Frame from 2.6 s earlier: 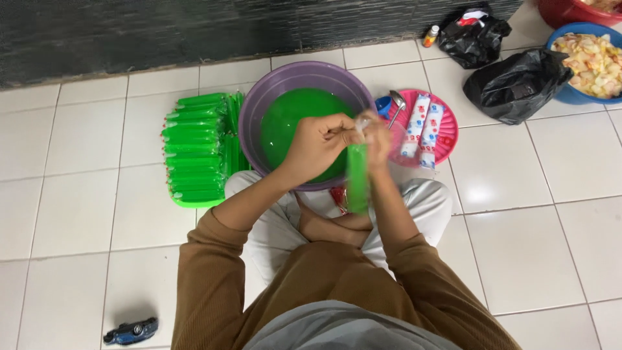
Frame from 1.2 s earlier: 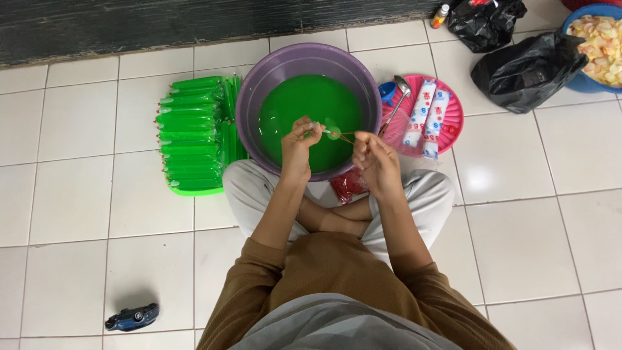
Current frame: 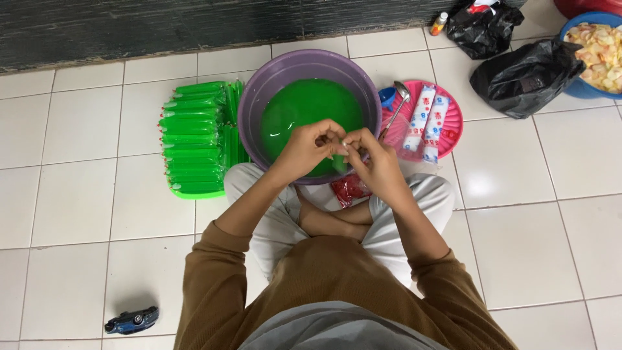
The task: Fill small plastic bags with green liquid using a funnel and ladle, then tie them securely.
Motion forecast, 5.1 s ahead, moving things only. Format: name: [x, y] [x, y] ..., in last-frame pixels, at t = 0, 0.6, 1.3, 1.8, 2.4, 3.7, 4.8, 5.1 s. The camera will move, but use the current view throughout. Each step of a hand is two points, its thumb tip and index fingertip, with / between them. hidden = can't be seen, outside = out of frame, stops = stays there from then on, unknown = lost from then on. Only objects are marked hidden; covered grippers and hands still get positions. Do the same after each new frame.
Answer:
slim plastic ice-pop bag: [339, 159] [339, 150] [336, 155] [331, 158] [324, 158] stops
red rubber band: [344, 145] [329, 145] [331, 139] [335, 144] [338, 139] [339, 154] [333, 147] [334, 149]
left hand: [351, 150]/[345, 139] [325, 129]/[330, 131] [326, 136]/[328, 133] [331, 144]/[326, 145] [333, 146]/[331, 138] [326, 158]/[331, 156] [338, 149]/[329, 136] [341, 151]/[333, 141]
right hand: [347, 151]/[343, 144] [345, 140]/[342, 126] [336, 128]/[340, 106] [340, 143]/[338, 140] [342, 134]/[342, 146] [371, 138]/[351, 145] [340, 153]/[333, 148] [341, 150]/[336, 150]

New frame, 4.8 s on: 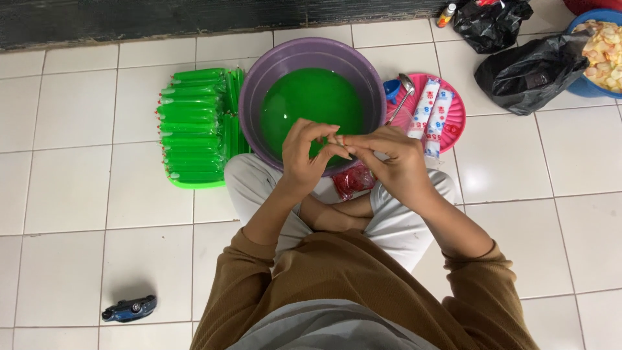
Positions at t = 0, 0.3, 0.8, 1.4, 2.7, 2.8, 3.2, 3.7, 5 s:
slim plastic ice-pop bag: [333, 153] [335, 156] [336, 166] [319, 179] [216, 76] [215, 77] [211, 77] hidden hidden
left hand: [345, 143]/[337, 128] [348, 145]/[340, 134] [341, 144]/[334, 133] [321, 172]/[334, 159] [197, 91]/[206, 96] [192, 90]/[202, 94] [193, 104]/[211, 110] [299, 138]/[304, 128] [418, 143]/[417, 150]
right hand: [348, 146]/[341, 141] [348, 143]/[343, 143] [342, 151]/[341, 149] [342, 134]/[338, 134] [229, 109]/[239, 96] [226, 114]/[235, 107] [224, 124]/[237, 112] [313, 145]/[308, 136] [430, 154]/[428, 149]

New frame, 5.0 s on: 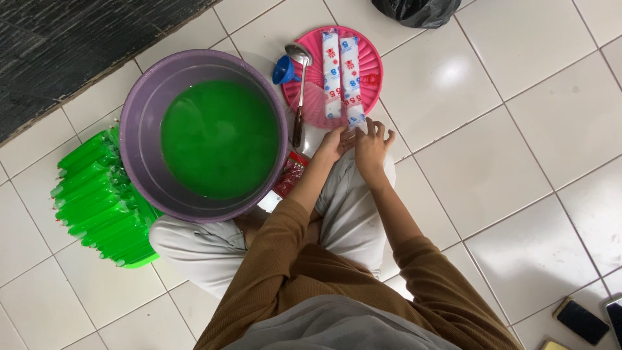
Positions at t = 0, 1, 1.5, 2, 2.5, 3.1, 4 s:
slim plastic ice-pop bag: hidden [358, 131] [353, 132] [320, 172] [313, 184] [270, 219] [264, 313]
blue plastic funnel: [285, 71] [285, 71] [285, 71] [285, 71] [282, 70] [279, 122] [258, 253]
left hand: [348, 121]/[352, 126] [364, 127]/[355, 132] [354, 130]/[355, 133] [320, 164]/[321, 172] [317, 181]/[320, 179] [267, 192]/[268, 186] [259, 287]/[252, 271]
right hand: [360, 136]/[356, 132] [362, 149]/[359, 150] [347, 199]/[344, 202] [328, 150]/[328, 147] [282, 77]/[282, 76] [292, 149]/[297, 147] [268, 302]/[267, 301]

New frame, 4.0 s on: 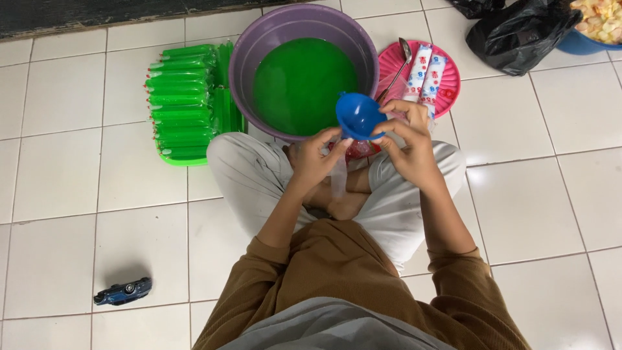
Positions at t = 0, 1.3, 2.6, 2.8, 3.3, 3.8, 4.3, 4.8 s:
slim plastic ice-pop bag: [338, 175] [310, 135] [307, 143] stops
blue plastic funnel: [360, 117] [299, 115] [305, 117] [304, 118] [308, 119] stops
metal ladle with brown handle: [396, 76] [416, 58] [320, 103] [323, 105] [340, 72] [335, 72] [325, 106] [325, 80]
left hand: [351, 142]/[348, 128] [303, 119]/[287, 101] [302, 126]/[289, 107] [301, 127]/[288, 109] [305, 128]/[293, 105] stops
right hand: [371, 136]/[372, 133] [402, 79]/[409, 72] [319, 111]/[316, 107] [330, 108]/[327, 106] [352, 82]/[351, 77] [345, 88]/[345, 81] [326, 114]/[322, 109] [338, 94]/[343, 94]

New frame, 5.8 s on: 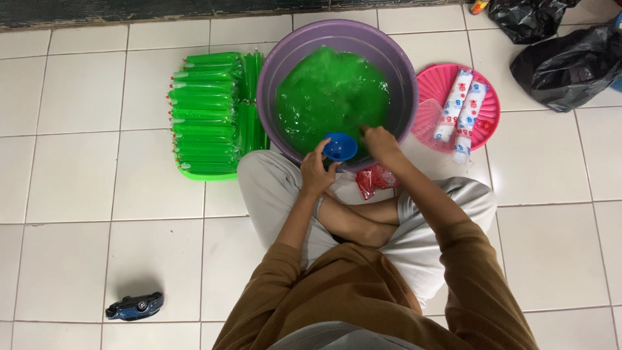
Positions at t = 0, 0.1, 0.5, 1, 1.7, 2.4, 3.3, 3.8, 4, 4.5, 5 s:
slim plastic ice-pop bag: [343, 181] [343, 181] [340, 177] [346, 198] [343, 153] [354, 95] [342, 67] [342, 80] [343, 85] [363, 91] [426, 113]
blue plastic funnel: [339, 148] [338, 148] [335, 145] [334, 173] [341, 123] [353, 53] [348, 23] [341, 23] [342, 29] [371, 43] [437, 75]
metal ladle with brown handle: [362, 127] [355, 135] [358, 140] [357, 116] [400, 82] [414, 54] [407, 64] [405, 83] [385, 108] [444, 87] [441, 113]
left hand: [336, 161]/[328, 138] [336, 161]/[327, 138] [338, 159]/[321, 137] [340, 189]/[321, 159] [345, 139]/[328, 105] [353, 66]/[331, 26] [344, 48]/[325, 7] [345, 46]/[319, 6] [347, 53]/[321, 11] [374, 67]/[356, 28] [432, 98]/[424, 43]
right hand: [362, 141]/[363, 137] [359, 147]/[358, 142] [355, 140]/[352, 130] [371, 110]/[371, 108] [422, 77]/[423, 72] [449, 76]/[446, 70] [405, 128]/[407, 122] [408, 115]/[408, 110] [388, 142]/[387, 130] [434, 123]/[436, 121] [415, 140]/[431, 125]

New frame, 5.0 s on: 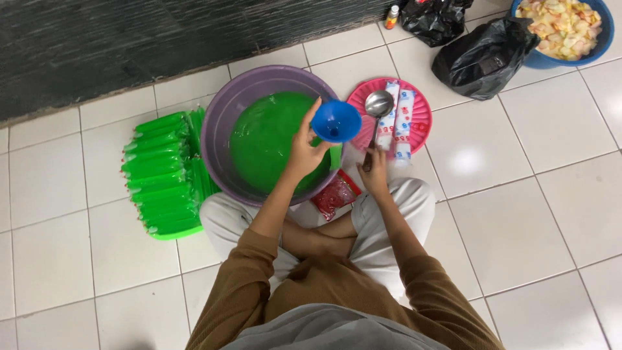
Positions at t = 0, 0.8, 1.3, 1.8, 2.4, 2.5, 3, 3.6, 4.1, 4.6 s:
slim plastic ice-pop bag: [334, 157] [347, 165] [365, 137] [364, 132] [339, 186] [337, 197] [329, 194] [381, 184] [398, 152] [395, 159]
blue plastic funnel: [335, 122] [368, 133] [407, 98] [388, 114] stops
left hand: [338, 142]/[314, 100] [354, 151]/[331, 112] [364, 133]/[359, 107] [362, 127]/[355, 101] [362, 175]/[369, 159] [356, 189]/[365, 168] [344, 187]/[345, 177] [391, 176]/[384, 176] [403, 148]/[402, 151] [400, 154]/[401, 158]
right hand: [357, 165]/[365, 148] [379, 149]/[382, 144] [404, 111]/[407, 109] [374, 125]/[376, 119] [346, 170]/[345, 161] [341, 182]/[339, 171] [336, 187]/[337, 181] [429, 135]/[431, 126] [418, 139]/[419, 134] [417, 131]/[418, 130]

